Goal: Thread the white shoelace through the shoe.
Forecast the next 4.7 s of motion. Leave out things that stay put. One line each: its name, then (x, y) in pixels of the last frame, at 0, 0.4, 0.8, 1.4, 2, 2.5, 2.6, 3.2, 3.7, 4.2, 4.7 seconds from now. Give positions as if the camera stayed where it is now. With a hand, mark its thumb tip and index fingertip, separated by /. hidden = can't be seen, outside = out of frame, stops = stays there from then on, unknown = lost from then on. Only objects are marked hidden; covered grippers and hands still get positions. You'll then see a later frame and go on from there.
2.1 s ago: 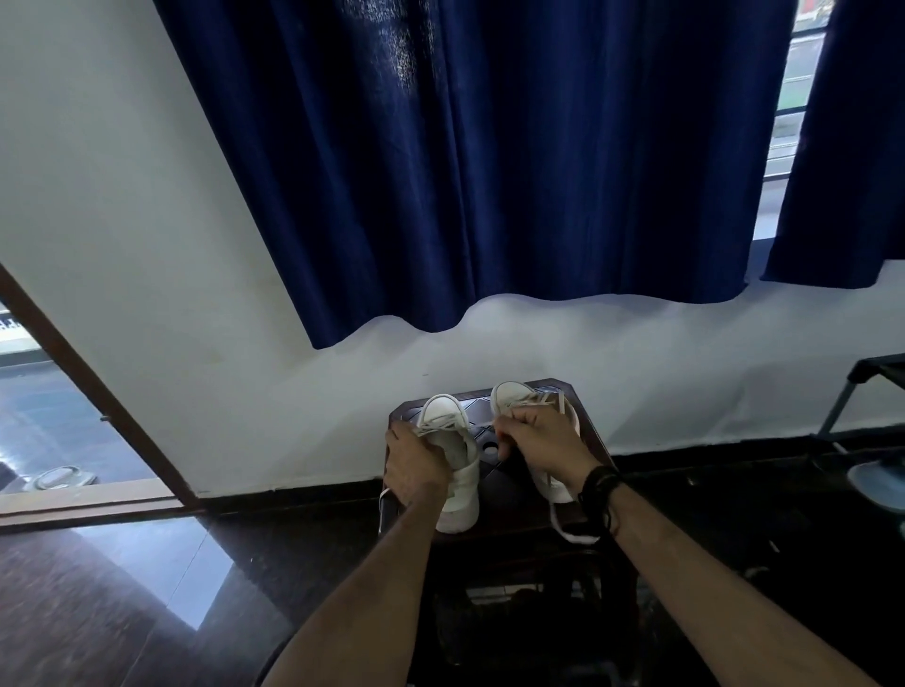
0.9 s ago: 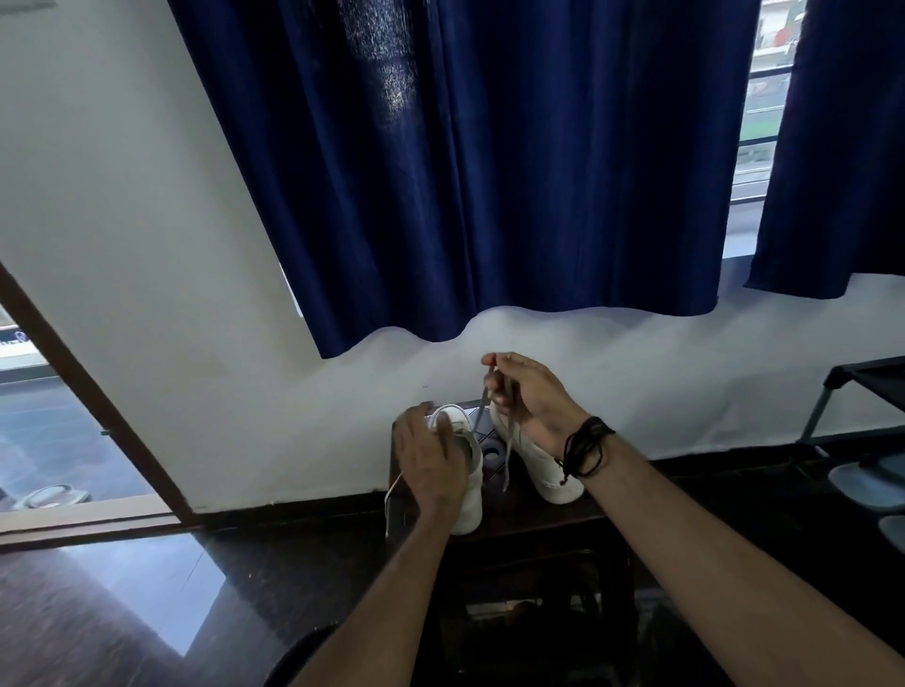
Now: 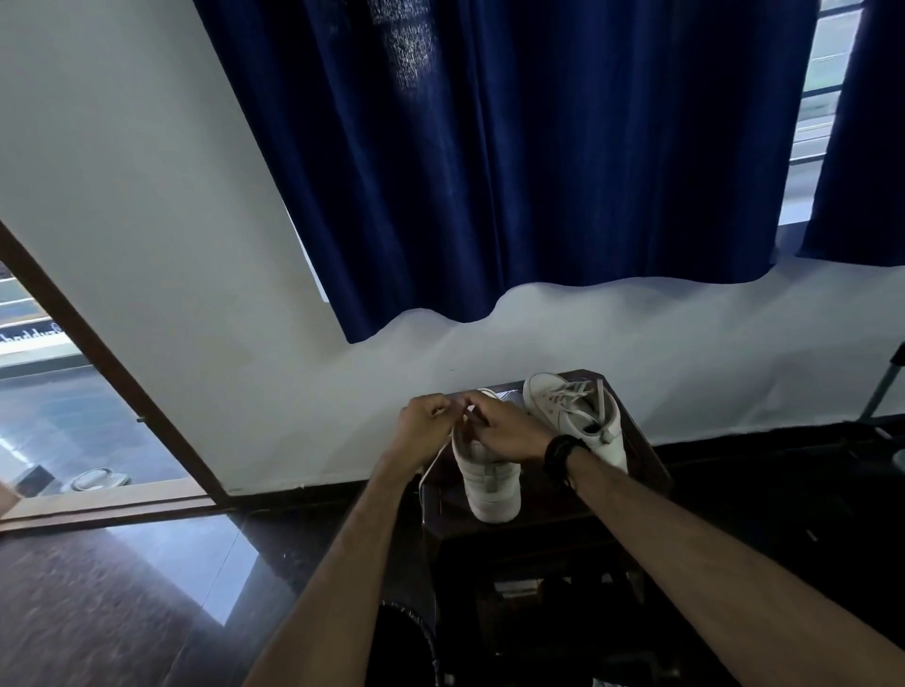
white sneaker: (489, 467) (489, 458) (488, 460) (482, 457) (481, 457) (480, 457) (479, 456) (481, 455) (476, 456) stops
white shoelace: (464, 412) (470, 417) (465, 422) (459, 425) (460, 428) (460, 426) (459, 427) (457, 424) (440, 441) (431, 437) (451, 442)
left hand: (458, 403)/(451, 428) (447, 433)/(459, 436) (450, 432)/(457, 448) (447, 439)/(456, 435) (449, 437)/(457, 436) (448, 438)/(457, 434) (450, 438)/(457, 432) (455, 430)/(463, 433) (397, 427)/(401, 437) (376, 432)/(382, 434) (453, 461)/(456, 479)
right hand: (466, 424)/(453, 409) (485, 404)/(479, 414) (481, 418)/(473, 416) (470, 422)/(470, 424) (471, 424)/(475, 424) (471, 420)/(474, 420) (467, 422)/(470, 421) (469, 423)/(466, 421) (475, 431)/(479, 408) (504, 431)/(505, 426) (504, 435)/(512, 430)

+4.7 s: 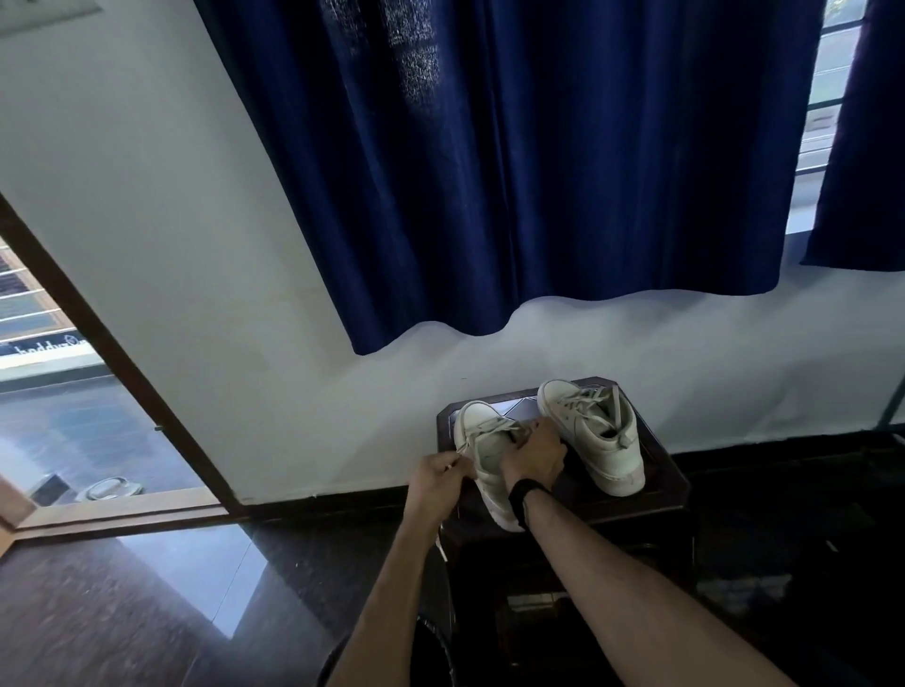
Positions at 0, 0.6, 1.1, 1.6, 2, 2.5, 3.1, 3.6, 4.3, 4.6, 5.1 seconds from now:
white shoelace: (470, 446) (475, 434) (472, 439) (466, 454) (451, 452) (472, 439) (496, 419) (450, 481) (447, 468) stops
left hand: (471, 464)/(475, 483) (457, 434)/(472, 452) (470, 471)/(482, 477) (463, 437)/(463, 445) (450, 387)/(459, 392) (423, 421)/(397, 420) (474, 420)/(494, 423) (506, 435)/(511, 439) (510, 442)/(516, 442) (509, 443)/(510, 450) (499, 440)/(502, 449)
right hand: (521, 440)/(528, 435) (511, 442)/(519, 432) (530, 438)/(524, 431) (527, 436)/(530, 433) (470, 414)/(467, 444) (504, 420)/(507, 438) (516, 434)/(527, 440) (535, 432)/(525, 430) (530, 434)/(524, 439) stops

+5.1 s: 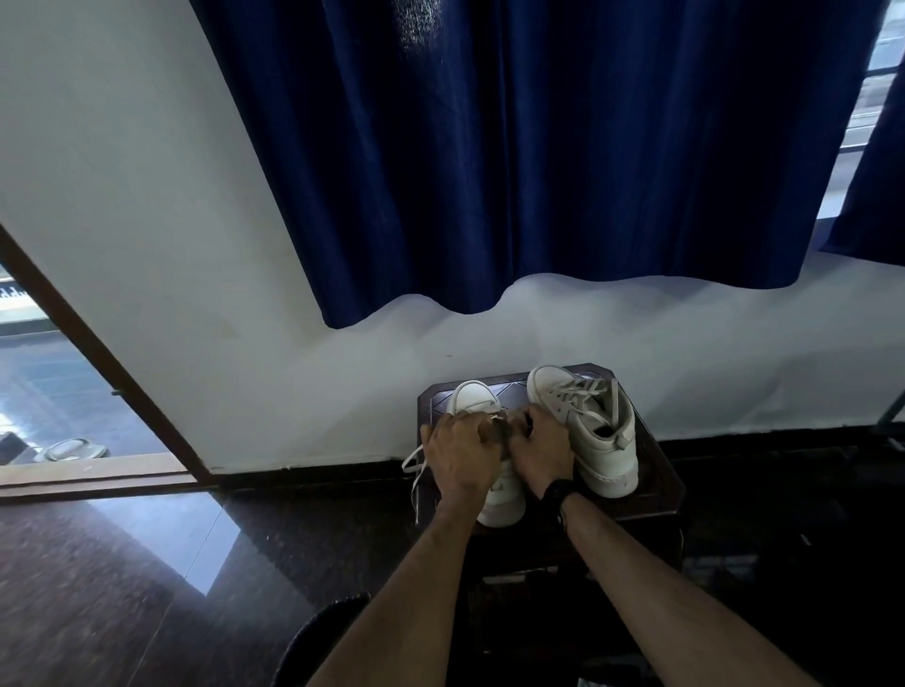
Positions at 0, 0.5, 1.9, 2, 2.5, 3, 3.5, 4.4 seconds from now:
white shoelace: (419, 460) (419, 460) (430, 458) (430, 458) (436, 450) (499, 415) (526, 414) (492, 417)
left hand: (485, 433)/(487, 442) (488, 435)/(491, 439) (501, 439)/(499, 450) (504, 437)/(502, 447) (508, 429)/(514, 432) (491, 436)/(459, 399) (473, 438)/(457, 423) (463, 428)/(456, 425)
right hand: (514, 422)/(516, 430) (510, 415)/(521, 427) (518, 422)/(509, 428) (528, 412)/(517, 433) (533, 421)/(526, 425) (528, 387)/(541, 389) (585, 366)/(595, 384) (537, 414)/(528, 427)

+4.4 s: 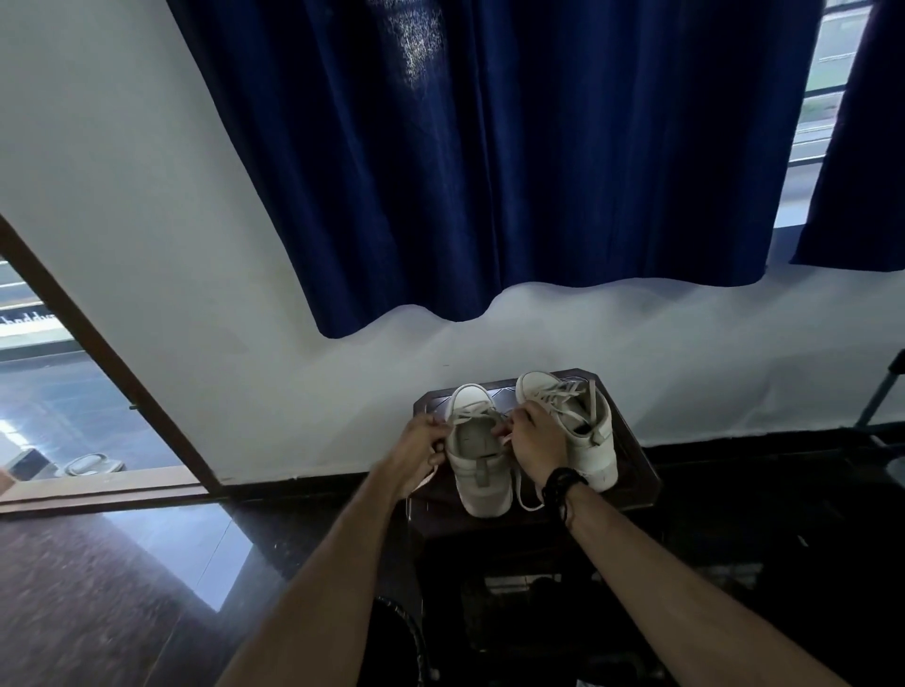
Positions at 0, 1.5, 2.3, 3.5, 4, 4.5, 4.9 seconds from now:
white shoelace: (477, 418) (476, 416) (471, 398) (468, 343) (464, 341) (464, 329) (464, 329)
left hand: (451, 429)/(444, 426) (451, 440)/(454, 458) (410, 293)/(405, 310) (437, 217)/(436, 223) (437, 217)/(434, 222) (446, 210)/(450, 215) (451, 207)/(455, 207)
right hand: (518, 415)/(509, 426) (511, 428)/(525, 443) (510, 311)/(509, 322) (476, 224)/(486, 224) (465, 202)/(475, 202) (464, 217)/(489, 169) (456, 212)/(483, 166)

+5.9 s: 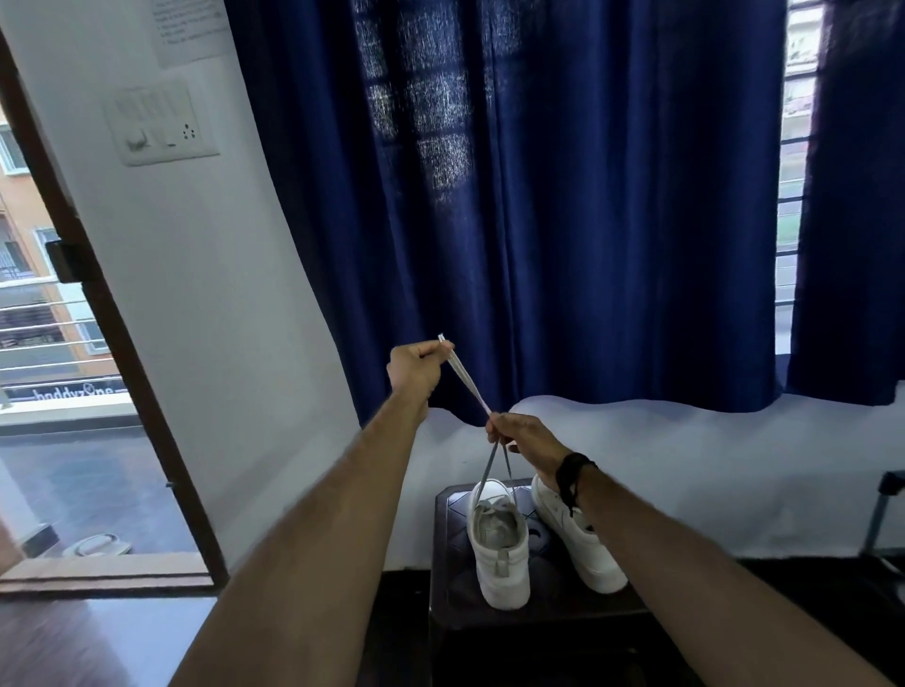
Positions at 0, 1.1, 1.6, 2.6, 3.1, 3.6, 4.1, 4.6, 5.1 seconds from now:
white shoelace: (489, 419) (491, 466) (495, 475) (500, 476) (510, 482) (517, 502) (502, 501) (498, 505) (497, 514)
left hand: (449, 345)/(448, 344) (495, 465)/(501, 468) (495, 460)/(491, 460) (480, 523)/(482, 509) (492, 523)/(487, 511) (500, 521)/(491, 516) (485, 523)/(489, 516) (476, 515)/(486, 512) (503, 530)/(500, 505)
right hand: (495, 416)/(488, 436) (499, 430)/(499, 435) (516, 475)/(507, 481) (497, 456)/(491, 470) (517, 465)/(509, 475) (521, 493)/(527, 513) (495, 520)/(495, 520) (509, 535)/(502, 534) (515, 523)/(508, 508)

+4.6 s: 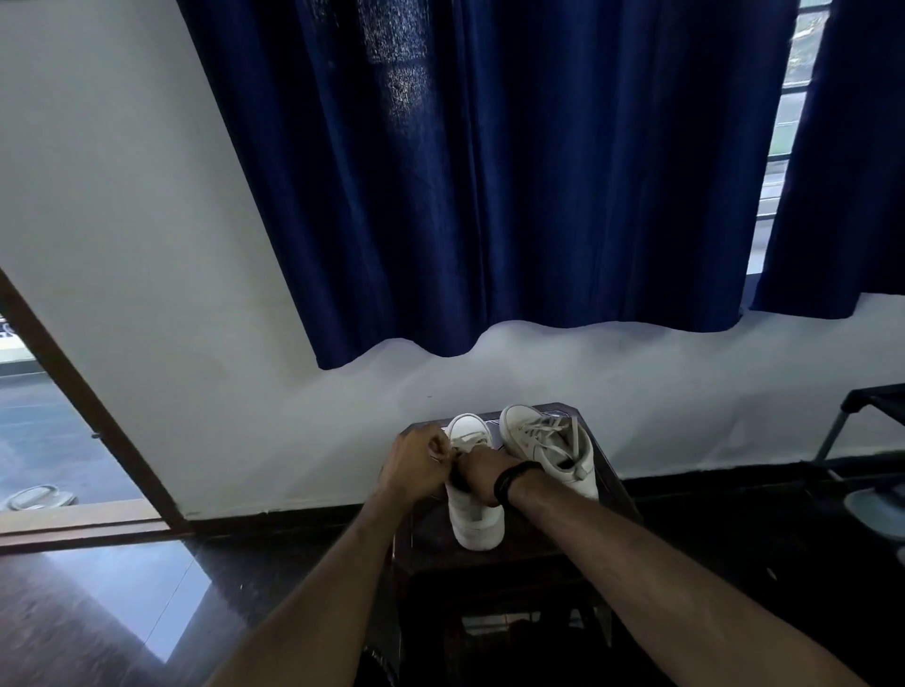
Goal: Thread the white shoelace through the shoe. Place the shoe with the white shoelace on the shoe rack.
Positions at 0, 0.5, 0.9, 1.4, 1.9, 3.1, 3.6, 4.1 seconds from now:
white sneaker: (474, 483) (473, 483) (475, 485) (474, 483) (476, 483) outside outside outside
white sneaker: (554, 450) (554, 450) (547, 472) (562, 499) (568, 501) outside outside outside
white shoelace: (465, 446) (465, 457) (472, 447) (471, 454) (470, 455) outside outside outside
left hand: (441, 459)/(452, 455) (471, 473)/(467, 447) (496, 510)/(479, 468) (494, 519)/(484, 494) (487, 513)/(484, 491) outside outside outside
right hand: (477, 477)/(469, 475) (484, 465)/(476, 448) (520, 451)/(543, 440) (550, 507)/(542, 469) (554, 513)/(537, 472) outside outside outside

